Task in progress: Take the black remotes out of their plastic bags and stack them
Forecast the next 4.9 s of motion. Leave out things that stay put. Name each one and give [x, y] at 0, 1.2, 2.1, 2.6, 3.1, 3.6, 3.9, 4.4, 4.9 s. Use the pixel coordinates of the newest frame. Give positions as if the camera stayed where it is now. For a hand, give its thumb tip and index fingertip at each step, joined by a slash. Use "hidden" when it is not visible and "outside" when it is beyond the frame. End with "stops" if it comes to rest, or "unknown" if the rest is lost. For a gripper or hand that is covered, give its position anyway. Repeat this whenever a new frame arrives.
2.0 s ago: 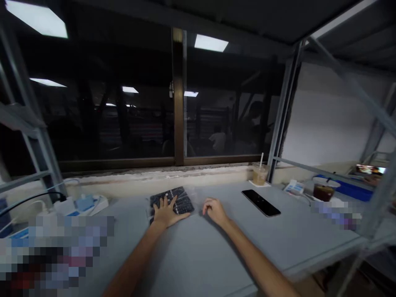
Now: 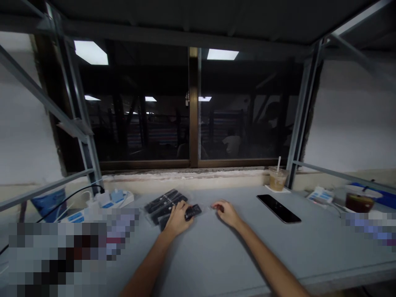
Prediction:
black remote control: [185, 214] [188, 212] [193, 214] [193, 214] [194, 218] [197, 216] [201, 207] [219, 202] [198, 213]
clear plastic bag: [189, 213] [193, 210] [196, 212] [196, 213] [195, 218] [194, 217] [192, 211] [184, 201] [189, 205]
left hand: [192, 217]/[193, 208] [197, 216]/[195, 205] [201, 218]/[200, 207] [203, 217]/[201, 209] [205, 222]/[200, 214] [198, 224]/[194, 215] [193, 217]/[188, 209] [180, 199]/[180, 197] [194, 209]/[191, 203]
right hand: [221, 212]/[211, 208] [215, 202]/[211, 205] [210, 205]/[215, 215] unknown

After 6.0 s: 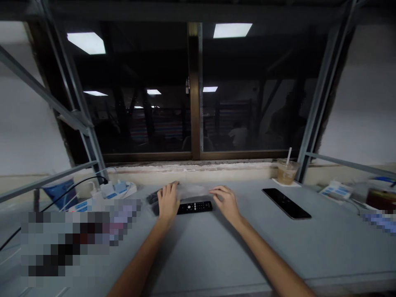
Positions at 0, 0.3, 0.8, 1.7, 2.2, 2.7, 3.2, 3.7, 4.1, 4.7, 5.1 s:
black remote control: [163, 204] [163, 204] [163, 204] [168, 202] [170, 199] [170, 200] [174, 202] [176, 202] [175, 203] [172, 193] [180, 199]
clear plastic bag: [196, 191] [215, 190] [227, 194] [216, 195] [213, 197] [212, 196] [215, 196] [214, 195] [213, 197] [218, 193] [213, 191]
clear plastic bag: [163, 204] [163, 204] [163, 204] [168, 202] [171, 199] [171, 200] [175, 201] [177, 201] [177, 202] [173, 192] [182, 198]
left hand: [177, 193]/[178, 184] [185, 193]/[186, 188] [184, 193]/[187, 185] [180, 199]/[182, 196] [174, 197]/[172, 194] [175, 199]/[173, 195] [175, 201]/[176, 196] [183, 204]/[177, 197] [182, 204]/[176, 199] [178, 196]/[174, 190] [186, 203]/[185, 192]
right hand: [216, 195]/[208, 194] [226, 194]/[220, 189] [232, 199]/[228, 197] [220, 205]/[215, 201] [220, 206]/[215, 202] [220, 206]/[215, 202] [222, 206]/[217, 197] [220, 207]/[216, 199] [221, 205]/[217, 204] [222, 203]/[219, 196] [217, 198]/[214, 196]

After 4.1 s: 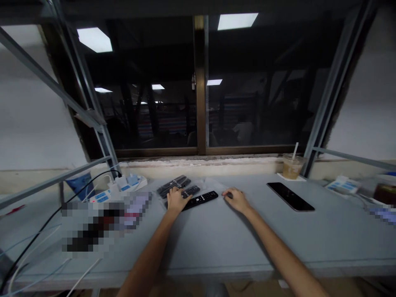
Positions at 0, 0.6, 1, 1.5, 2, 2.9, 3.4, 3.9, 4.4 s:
black remote control: [184, 194] [182, 185] [190, 191] [197, 194] [200, 195] [226, 186] [216, 204] [207, 206] [204, 204]
clear plastic bag: [222, 188] [226, 185] [223, 183] [225, 180] stops
clear plastic bag: [186, 193] [184, 184] [191, 190] [199, 193] [200, 194] [184, 176] [193, 178] [209, 184] [208, 183]
left hand: [190, 196]/[184, 191] [186, 188]/[183, 183] [194, 195]/[193, 185] [201, 199]/[202, 187] [204, 201]/[206, 188] [182, 183]/[181, 176] [191, 184]/[189, 186] [203, 212]/[194, 198] [203, 220]/[198, 199]
right hand: [227, 197]/[223, 196] [227, 195]/[225, 189] [224, 190]/[220, 189] [218, 189]/[213, 189] [219, 192]/[219, 199] [240, 177]/[237, 177] [224, 183]/[221, 182] [218, 188]/[217, 186] [215, 196]/[218, 194]

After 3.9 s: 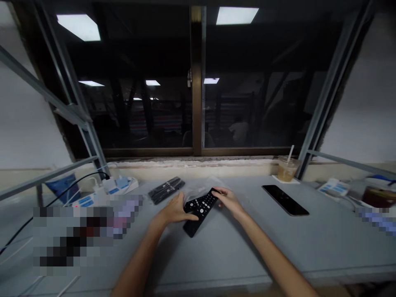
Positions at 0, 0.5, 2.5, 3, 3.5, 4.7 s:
clear plastic bag: [203, 188] [203, 188] [202, 188] [202, 195] [224, 186] [225, 190]
left hand: [196, 218]/[187, 202] [197, 227]/[191, 204] [188, 194]/[186, 196] [195, 197]/[193, 199] [192, 196]/[190, 191] [190, 199]/[189, 195]
right hand: [213, 192]/[211, 189] [209, 201]/[213, 198] [221, 186]/[223, 184] [210, 198]/[211, 194] [232, 185]/[234, 183] [230, 195]/[228, 193]

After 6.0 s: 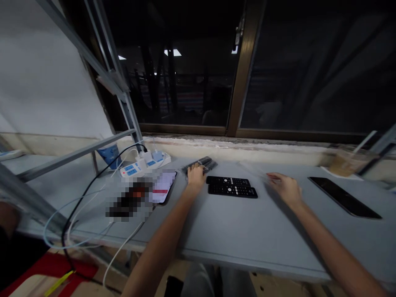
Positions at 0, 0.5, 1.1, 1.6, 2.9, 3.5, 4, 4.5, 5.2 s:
black remote control: [202, 169] [202, 169] [223, 172] [227, 174] [228, 174] [230, 177] [233, 177] [236, 173] [244, 169]
clear plastic bag: [202, 169] [202, 169] [226, 172] [230, 173] [232, 174] [234, 177] [234, 177] [234, 173] [234, 169]
left hand: [205, 173]/[204, 169] [204, 173]/[203, 166] [221, 179]/[224, 167] [224, 180]/[226, 167] [229, 181]/[228, 171] [231, 183]/[230, 173] [233, 184]/[233, 173] [229, 181]/[231, 168] [221, 174]/[222, 164]
right hand: [272, 180]/[268, 175] [269, 182]/[265, 179] [260, 174]/[254, 173] [258, 174]/[253, 172] [258, 175]/[255, 175] [256, 178]/[251, 182] [253, 179]/[249, 181] [255, 178]/[252, 175] [265, 172]/[264, 169]

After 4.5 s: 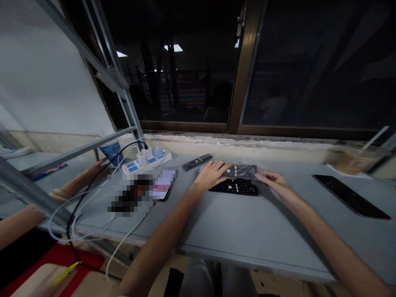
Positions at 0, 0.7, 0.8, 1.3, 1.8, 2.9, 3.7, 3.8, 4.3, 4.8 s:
black remote control: [236, 171] [245, 166] [247, 167] [267, 168] [239, 191] [237, 199] [238, 200] [238, 201] [235, 198] [233, 197]
clear plastic bag: [234, 171] [234, 167] [234, 167] [220, 164] [213, 158] [212, 165] [211, 165] [211, 165] [212, 165] [219, 156]
left hand: [229, 178]/[232, 165] [221, 171]/[223, 161] [222, 171]/[224, 163] [213, 163]/[212, 160] [207, 162]/[203, 165] [210, 170]/[204, 170] [208, 170]/[205, 172] [208, 170]/[205, 172] [209, 173]/[205, 174] [215, 166]/[209, 163]
right hand: [256, 175]/[252, 173] [266, 169]/[265, 167] [268, 168]/[266, 165] [286, 165]/[284, 168] [257, 178]/[253, 179] [253, 194]/[262, 193] [252, 196]/[264, 196] [254, 197]/[266, 197] [251, 202]/[265, 200] [253, 183]/[262, 187]

